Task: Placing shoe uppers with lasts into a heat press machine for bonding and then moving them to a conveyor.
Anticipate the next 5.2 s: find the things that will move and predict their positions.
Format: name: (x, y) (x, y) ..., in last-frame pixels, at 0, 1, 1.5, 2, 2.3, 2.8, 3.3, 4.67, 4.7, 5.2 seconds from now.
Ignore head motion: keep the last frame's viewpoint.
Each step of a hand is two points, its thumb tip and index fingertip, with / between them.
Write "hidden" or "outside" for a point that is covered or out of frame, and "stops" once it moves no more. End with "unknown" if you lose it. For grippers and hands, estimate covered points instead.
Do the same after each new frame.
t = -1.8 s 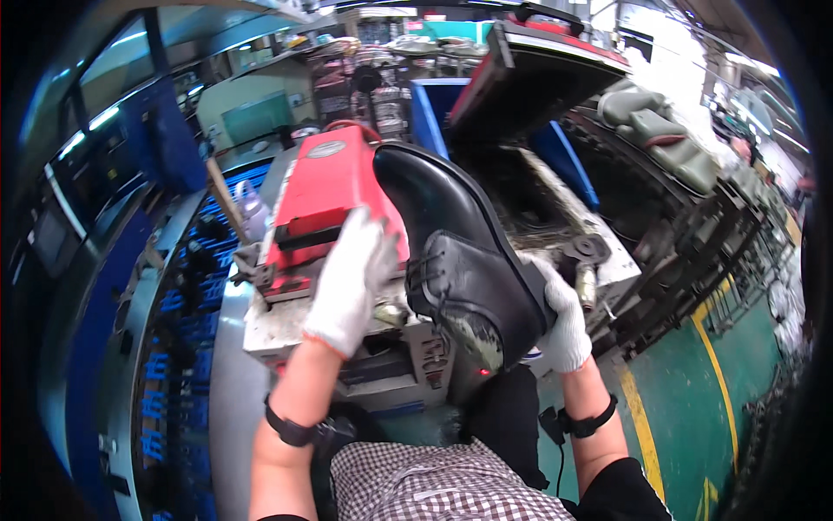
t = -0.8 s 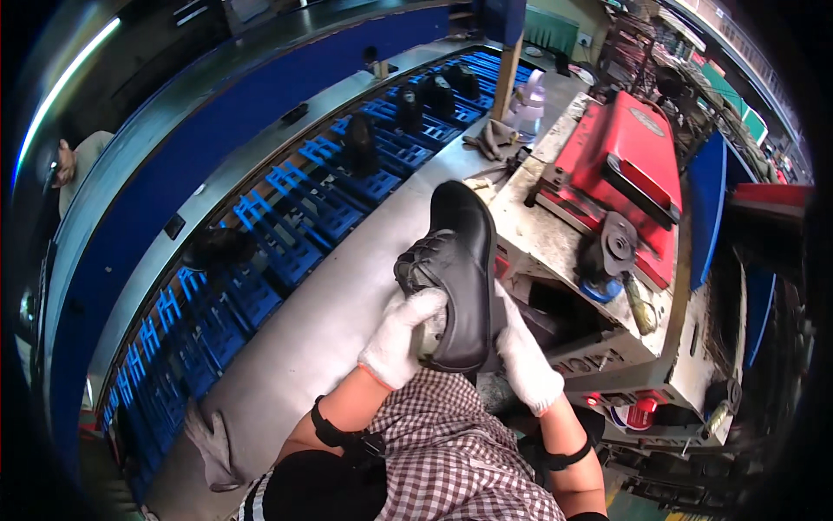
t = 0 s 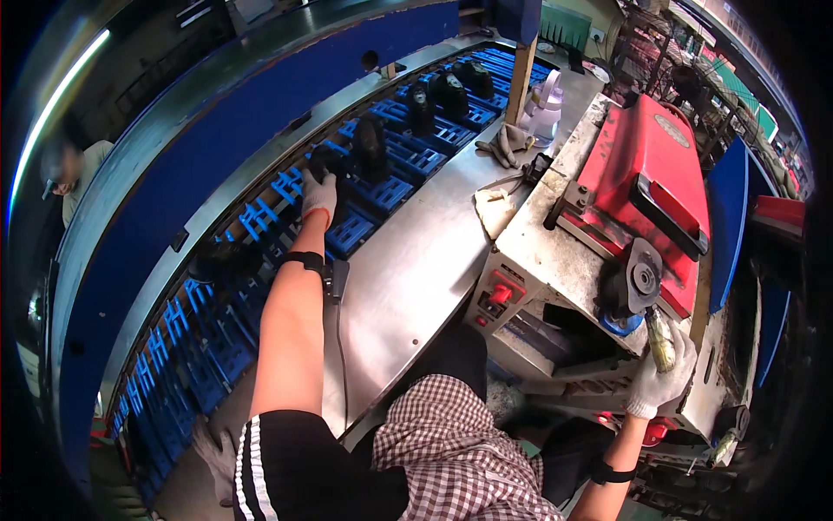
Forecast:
black leather shoe on last: (325, 167) (344, 175) (344, 175) hidden hidden hidden hidden hidden hidden hidden
black leather shoe on last: (224, 260) (247, 255) (356, 293) (743, 345) (757, 338) (749, 311) (751, 311) hidden hidden hidden
red press lid with black handle: (777, 228) (777, 228) (777, 228) (777, 228) (777, 228) (777, 228) hidden (763, 317) (762, 316) (759, 310)
rotary press latch with taped handle: (647, 297) (660, 295) (638, 296) (646, 307) (654, 316) stops
left hand: (333, 170)/(304, 169) (212, 246)/(219, 240) (295, 309)/(326, 266) (682, 381)/(700, 286) (773, 305)/(770, 203) unknown
right hand: (659, 344)/(674, 323) (658, 341)/(671, 326) (671, 363)/(682, 347) (693, 448)/(710, 359) (770, 380)/(774, 357) (739, 337)/(753, 319) (737, 346)/(749, 322) (742, 452)/(752, 443) (750, 441)/(761, 432) (754, 396)/(762, 384)

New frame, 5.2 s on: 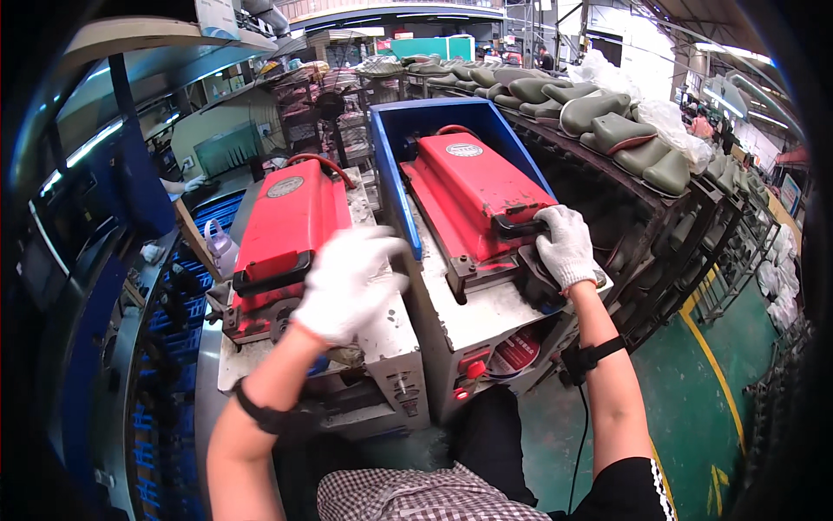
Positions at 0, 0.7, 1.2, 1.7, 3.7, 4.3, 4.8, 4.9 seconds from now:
left hand: (390, 277)/(391, 244) (326, 281)/(298, 280) (316, 275)/(299, 275) stops

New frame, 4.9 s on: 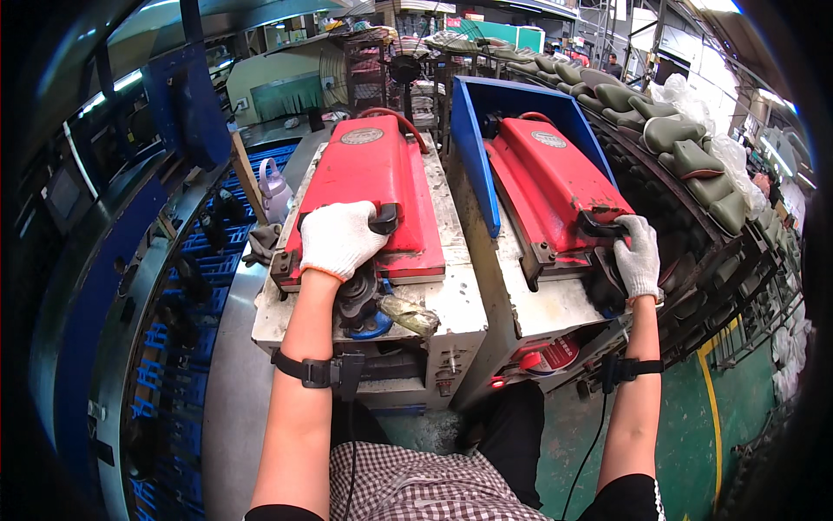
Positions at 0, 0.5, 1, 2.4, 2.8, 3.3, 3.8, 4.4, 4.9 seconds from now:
left hand: (389, 228)/(368, 223) (387, 227)/(368, 224) (384, 228)/(364, 225) (402, 239)/(372, 228) (404, 242)/(370, 227) (403, 247)/(365, 249) (403, 261)/(364, 268) (408, 263)/(362, 272) (406, 259)/(374, 265)
right hand: (622, 242)/(621, 223) (622, 242)/(621, 223) (619, 240)/(619, 224) (617, 240)/(618, 223) (618, 239)/(618, 223) (623, 258)/(622, 239) (614, 275)/(613, 257) (617, 266)/(614, 249) (375, 355)/(384, 361)

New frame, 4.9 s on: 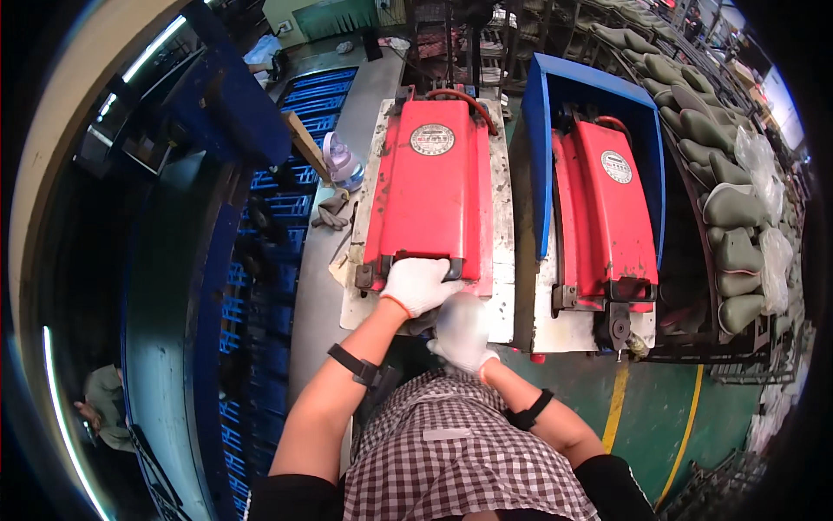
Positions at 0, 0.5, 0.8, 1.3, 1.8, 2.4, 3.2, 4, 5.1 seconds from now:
black leather shoe on last: hidden hidden (405, 221) (404, 213) (303, 260) (273, 311) (245, 285) (245, 285) hidden
black leather shoe on last: hidden hidden hidden hidden hidden hidden (239, 363) (253, 326) (427, 195)
red press lid with black handle: (429, 193) (422, 188) (446, 137) (404, 104) stops
rotary press latch with taped handle: (436, 326) (406, 320) (406, 320) (406, 320) (406, 320) (407, 326) (412, 328) (428, 317) (428, 317)
left hand: (462, 286)/(436, 280) (455, 248)/(435, 239) (415, 142)/(412, 85) (342, 265)/(352, 254) (306, 288)/(328, 276) (280, 306)/(285, 306) (222, 354)/(235, 348) (266, 344)/(267, 323) (288, 190)/(251, 142)
right hand: (429, 344)/(434, 342) (407, 344)/(417, 351) (415, 239)/(438, 208) (461, 231)/(440, 224) (399, 280)/(368, 278) (437, 299)/(437, 285) (435, 299)/(437, 296) (372, 306)/(367, 291) (420, 222)/(441, 193)

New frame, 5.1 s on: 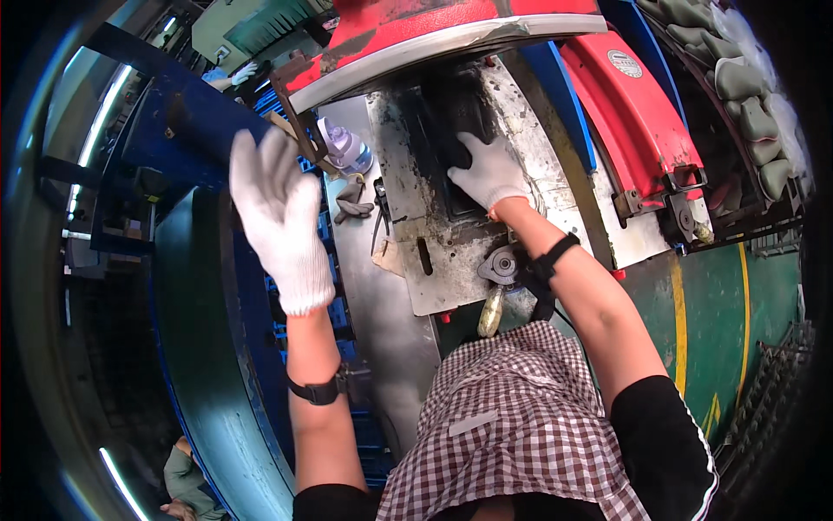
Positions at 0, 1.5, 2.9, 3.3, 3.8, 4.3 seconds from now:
black leather shoe on last: hidden hidden hidden hidden (629, 104) (662, 152)
red press lid with black handle: (436, 36) (475, 121) (492, 133) stops
red press lid with black handle: (634, 115) (634, 115) (618, 114) (633, 104) (653, 23) (639, 34)
left hand: (313, 172)/(242, 138) (521, 186)/(494, 183) (664, 210)/(672, 181) (700, 154)/(715, 142) (676, 8)/(677, 11) (598, 139)/(568, 128)
right hand: (457, 171)/(466, 135) (546, 274)/(551, 259) (666, 267)/(680, 242) (669, 207)/(668, 191) (625, 142)/(632, 111) (683, 173)/(663, 163)

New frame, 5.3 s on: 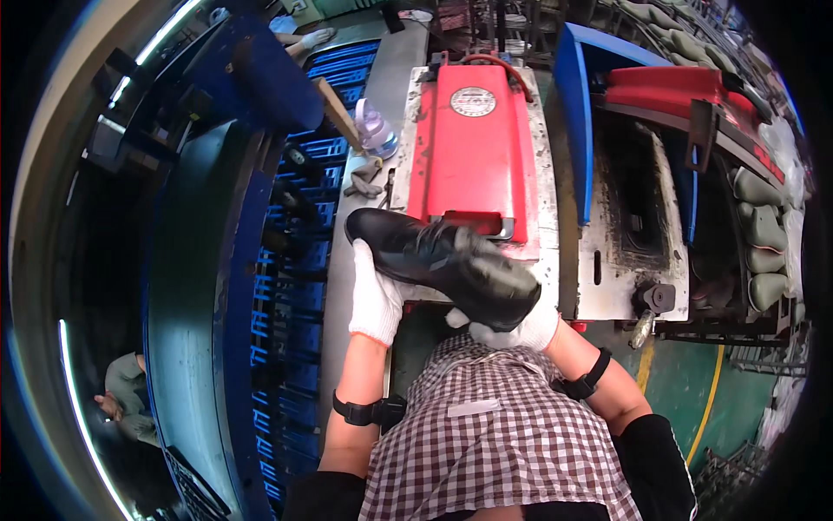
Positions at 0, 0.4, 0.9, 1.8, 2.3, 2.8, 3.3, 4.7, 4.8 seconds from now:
black leather shoe on last: (442, 264) (391, 266) (318, 306) (278, 277) (278, 277) hidden hidden hidden hidden
black leather shoe on last: hidden hidden hidden (272, 380) (265, 389) (357, 317) (602, 208) hidden hidden
red press lid with black handle: (696, 111) (696, 111) (696, 111) (696, 111) (696, 111) (696, 111) (696, 111) (620, 157) (619, 161)
left hand: (359, 237)/(397, 227) (351, 274)/(386, 256) (311, 290)/(316, 292) (265, 368)/(276, 368) (265, 388)/(270, 382) (349, 384)/(364, 334) (531, 238)/(495, 165) (673, 212)/(677, 197) (651, 246)/(658, 233)
right hand: (500, 259)/(456, 274) (448, 265)/(414, 276) (496, 292)/(490, 267) (510, 295)/(504, 271) (508, 298)/(501, 272) (469, 330)/(461, 297) (599, 246)/(616, 211) (632, 255)/(641, 253) (642, 317)/(642, 316)

